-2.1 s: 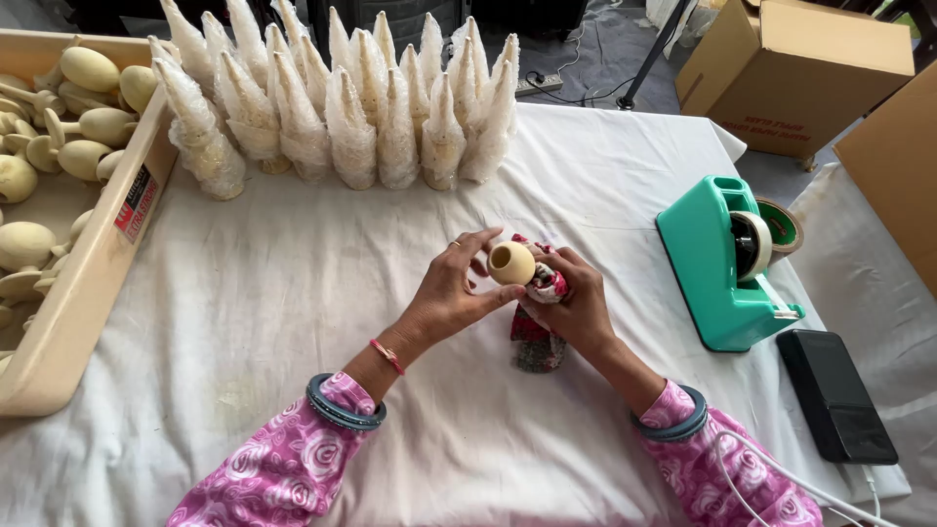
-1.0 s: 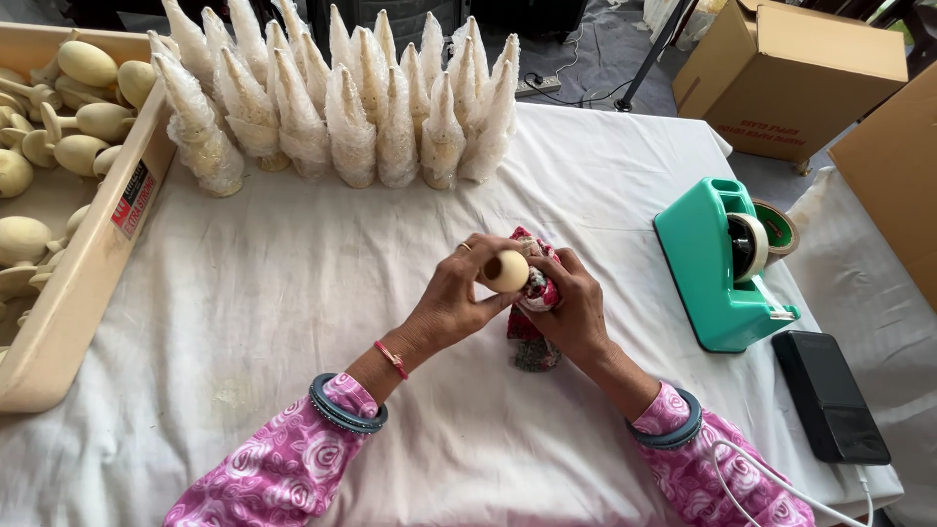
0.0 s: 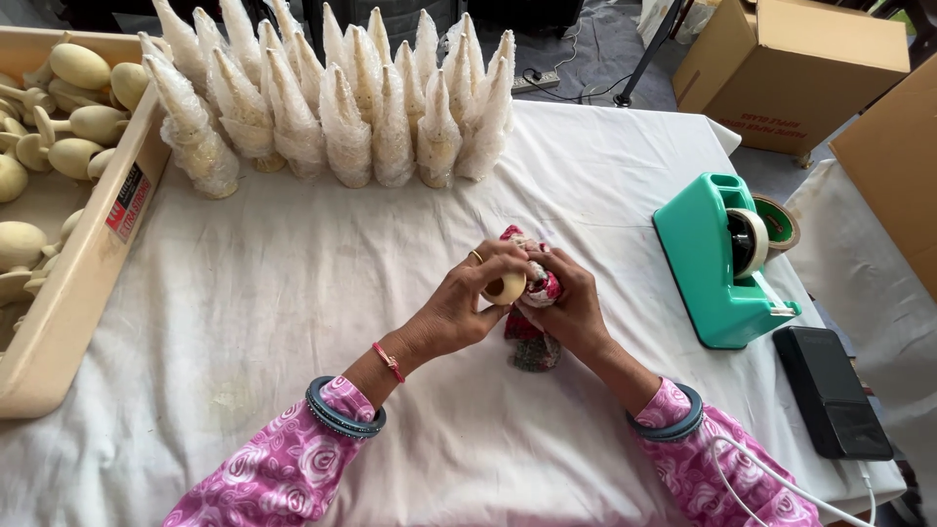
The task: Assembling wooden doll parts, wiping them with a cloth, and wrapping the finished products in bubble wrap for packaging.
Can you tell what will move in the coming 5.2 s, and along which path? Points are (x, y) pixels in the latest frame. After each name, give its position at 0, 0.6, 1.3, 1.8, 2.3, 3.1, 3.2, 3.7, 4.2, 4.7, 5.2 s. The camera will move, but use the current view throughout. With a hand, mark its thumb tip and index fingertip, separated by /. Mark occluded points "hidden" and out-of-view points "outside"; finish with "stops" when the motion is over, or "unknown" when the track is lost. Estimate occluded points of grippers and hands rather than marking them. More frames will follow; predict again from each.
small wooden goblet-shaped doll body: (505, 285) (506, 258) (515, 283) (501, 266) (493, 274) (505, 284) (506, 286) (505, 282) (482, 270) (506, 261) (504, 278)
left hand: (521, 306)/(533, 273) (520, 288)/(511, 235) (525, 306)/(518, 263) (495, 256)/(512, 259) (521, 288)/(500, 248) (490, 261)/(524, 264) (491, 266)/(527, 275) (515, 277)/(523, 260) (461, 243)/(499, 261) (507, 260)/(502, 235) (508, 303)/(519, 247)
right hand: (516, 298)/(519, 256) (522, 281)/(525, 256) (534, 265)/(529, 254) (505, 291)/(522, 247) (514, 287)/(519, 252) (503, 318)/(504, 243) (501, 320)/(501, 252) (505, 311)/(525, 257) (531, 266)/(532, 252) (493, 299)/(523, 234) (497, 307)/(508, 253)

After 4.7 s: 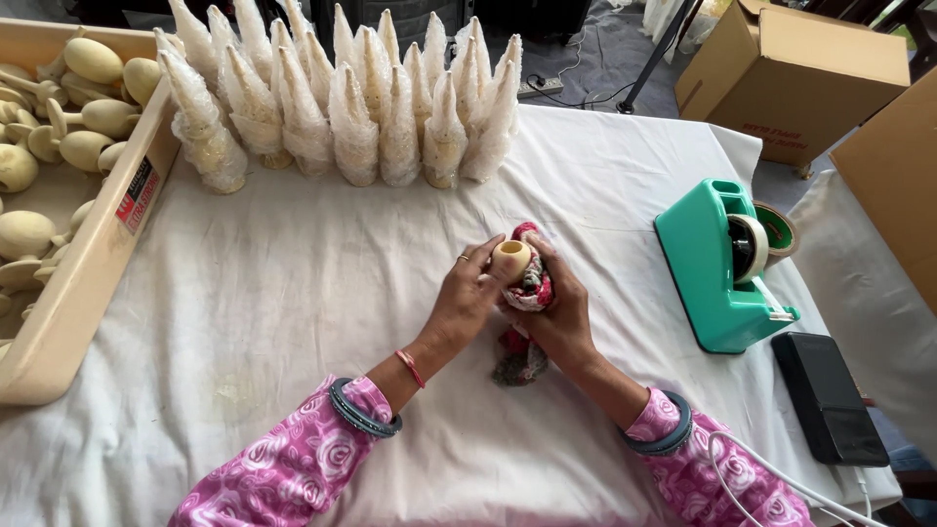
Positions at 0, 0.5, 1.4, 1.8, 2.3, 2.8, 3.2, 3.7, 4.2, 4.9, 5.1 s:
red and white patterned cloth: (527, 299) (532, 307) (536, 301) (542, 285) (534, 292) (536, 304) (536, 301) (537, 300) (535, 299) (548, 285) (543, 290)
left hand: (512, 260)/(507, 237) (512, 302)/(525, 248) (521, 285)/(507, 242) (514, 283)/(497, 223) (507, 265)/(494, 227) (522, 272)/(498, 226) (520, 278)/(505, 226) (523, 286)/(507, 220) (525, 289)/(507, 235) (522, 291)/(503, 246) (519, 300)/(526, 243)
right hand: (498, 299)/(528, 235) (502, 307)/(513, 254) (508, 294)/(522, 243) (541, 284)/(541, 242) (520, 273)/(525, 240) (516, 284)/(526, 258) (518, 281)/(529, 259) (522, 284)/(531, 259) (515, 289)/(527, 261) (539, 264)/(548, 249) (537, 260)/(536, 248)

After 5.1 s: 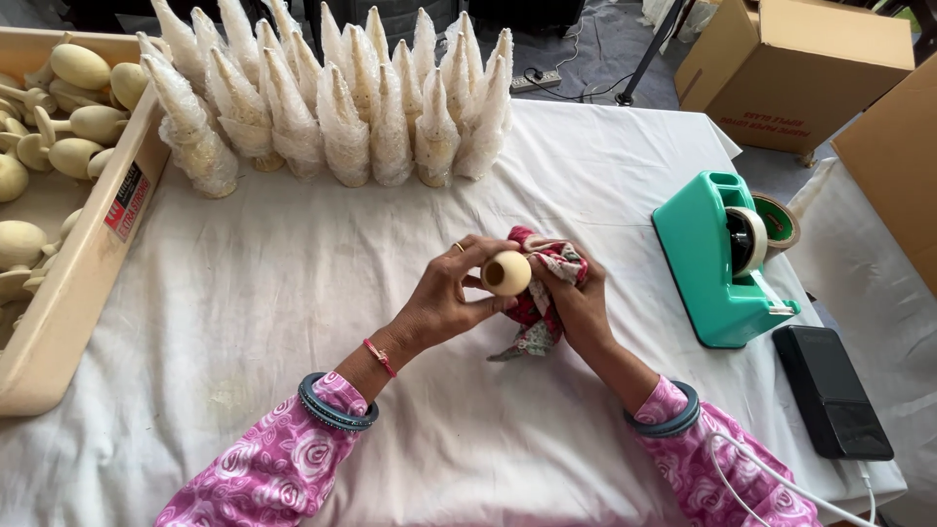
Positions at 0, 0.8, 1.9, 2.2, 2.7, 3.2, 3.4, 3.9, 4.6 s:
small wooden goblet-shaped doll body: (507, 274) (487, 263) (490, 259) (488, 264) (198, 192) (507, 227) (527, 236) stops
red and white patterned cloth: (540, 290) (535, 290) (545, 291) (528, 306) (492, 328) (475, 355) (480, 363) (502, 348) (533, 323)
left hand: (516, 301)/(522, 243) (500, 285)/(488, 234) (498, 281)/(483, 218) (499, 286)/(485, 228) (165, 195)/(201, 179) (526, 242)/(516, 204) (543, 257)/(534, 214) (468, 296)/(464, 252) (212, 182)/(219, 171)
right hand: (534, 259)/(533, 247) (526, 293)/(526, 247) (533, 287)/(533, 243) (511, 301)/(510, 261) (491, 345)/(476, 308) (475, 385)/(451, 338) (473, 383)/(454, 336) (503, 372)/(494, 331) (512, 345)/(520, 303)

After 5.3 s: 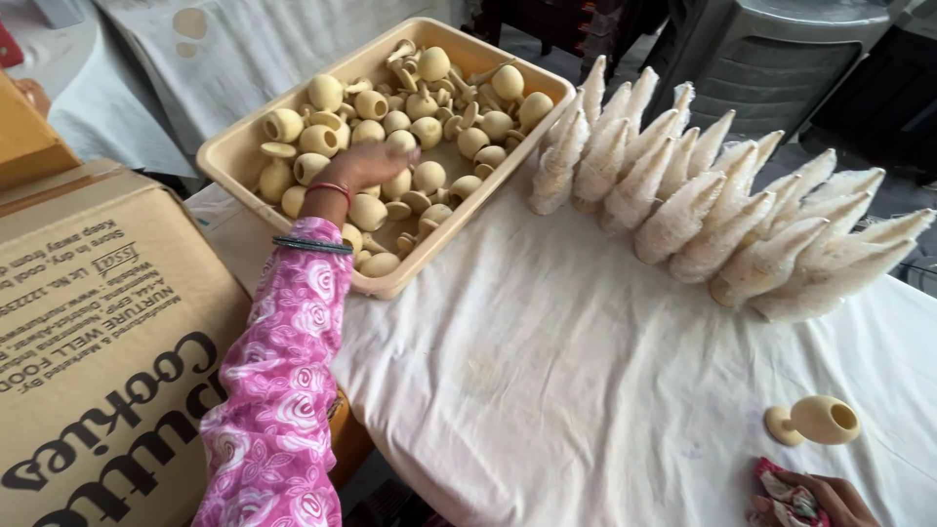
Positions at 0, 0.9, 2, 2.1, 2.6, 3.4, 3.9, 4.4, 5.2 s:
red and white patterned cloth: (786, 498) (782, 506) (718, 427) (711, 446) (708, 451) (703, 466) (695, 466) (703, 456) (721, 461)
thin wooden stick with knob end: hidden hidden (722, 382) (734, 401) (714, 395) (698, 393) (687, 386) (682, 360) (703, 379)
left hand: (414, 158)/(398, 161) (371, 202)/(372, 205) (731, 364)/(720, 369) (750, 389)/(730, 394) (735, 399)/(710, 395) (712, 398)/(689, 402) (708, 397)/(689, 394) (684, 348)/(676, 356) (705, 376)/(703, 377)
right hand: (769, 506)/(785, 474) (751, 522)/(778, 471) (687, 410)/(730, 383) (690, 431)/(702, 415) (695, 416)/(724, 406) (681, 433)/(710, 408) (686, 444)/(703, 412) (690, 439)/(706, 435) (697, 426)/(737, 408)

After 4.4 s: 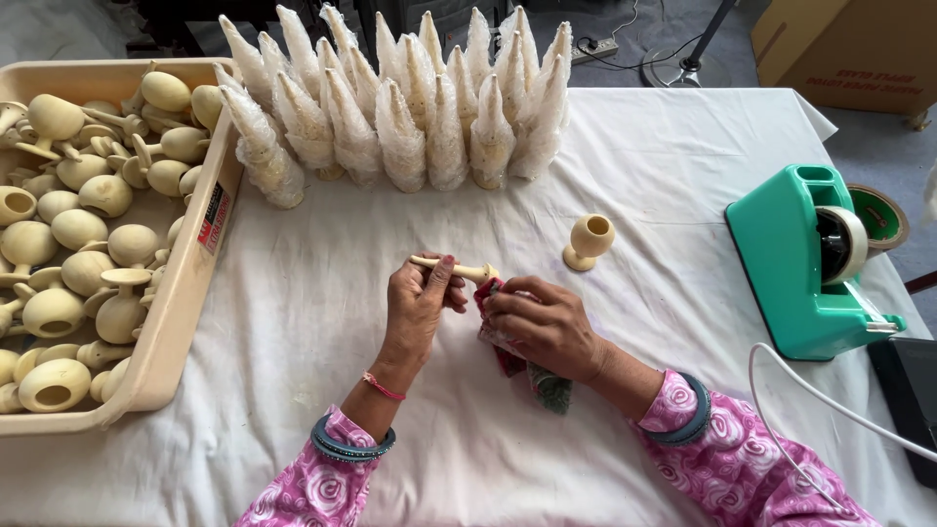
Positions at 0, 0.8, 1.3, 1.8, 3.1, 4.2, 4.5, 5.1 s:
red and white patterned cloth: (507, 337) (515, 332) (521, 322) (535, 291) (532, 307) (519, 308) (521, 318) (513, 327)
thin wooden stick with knob end: (455, 268) (468, 275) (475, 272) (507, 251) (535, 262) (517, 251) (511, 252) (480, 244)
left hand: (447, 257)/(452, 266) (469, 272)/(473, 271) (499, 285)/(500, 278) (516, 272)/(510, 265) (496, 257)/(505, 285) (484, 244)/(504, 246) (492, 251)/(508, 253) (492, 253)/(498, 252)
right hand: (492, 330)/(495, 320) (488, 317)/(497, 284) (496, 309)/(506, 265) (523, 275)/(544, 235) (525, 271)/(534, 253) (500, 289)/(503, 253) (506, 297)/(507, 260) (510, 318)/(494, 293)

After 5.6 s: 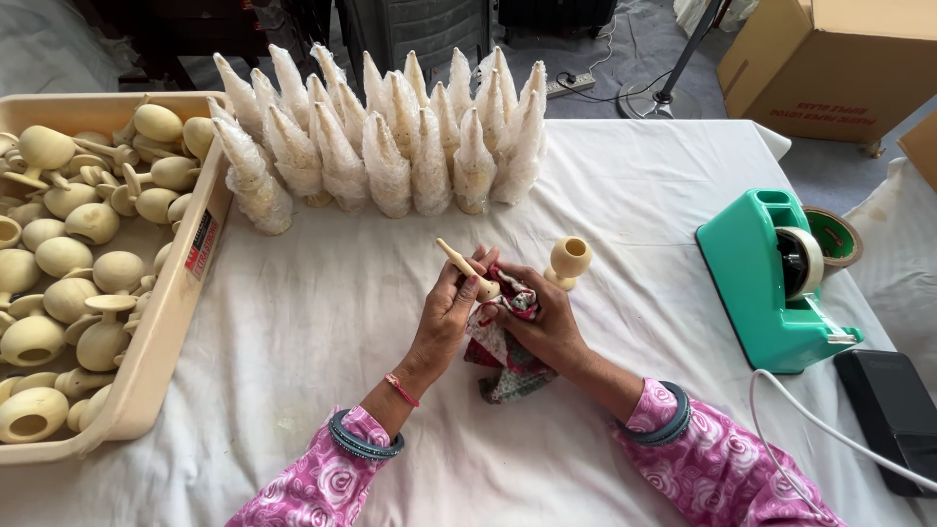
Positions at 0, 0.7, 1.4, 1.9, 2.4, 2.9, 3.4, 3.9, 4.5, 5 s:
red and white patterned cloth: (502, 331) (505, 348) (518, 329) (514, 333) (514, 336) (504, 323) (508, 336) (522, 346) (499, 337) (460, 381)
thin wooden stick with knob end: (467, 269) (478, 271) (479, 273) (478, 272) (478, 272) (477, 271) (477, 270) (488, 293) (457, 272) (433, 248)
left hand: (475, 276)/(487, 270) (473, 271)/(486, 244) (491, 284)/(496, 263) (488, 316)/(501, 295) (492, 316)/(502, 296) (486, 281)/(491, 270) (486, 281)/(498, 275) (493, 293)/(508, 288) (467, 267)/(462, 273) (439, 247)/(433, 236)
right hand: (487, 309)/(492, 266) (486, 320)/(479, 290) (514, 284)/(515, 275) (495, 302)/(498, 287) (500, 300)/(510, 291) (488, 307)/(492, 268) (495, 300)/(489, 301) (506, 293)/(494, 300) (493, 310)/(493, 288) (454, 398)/(438, 328)

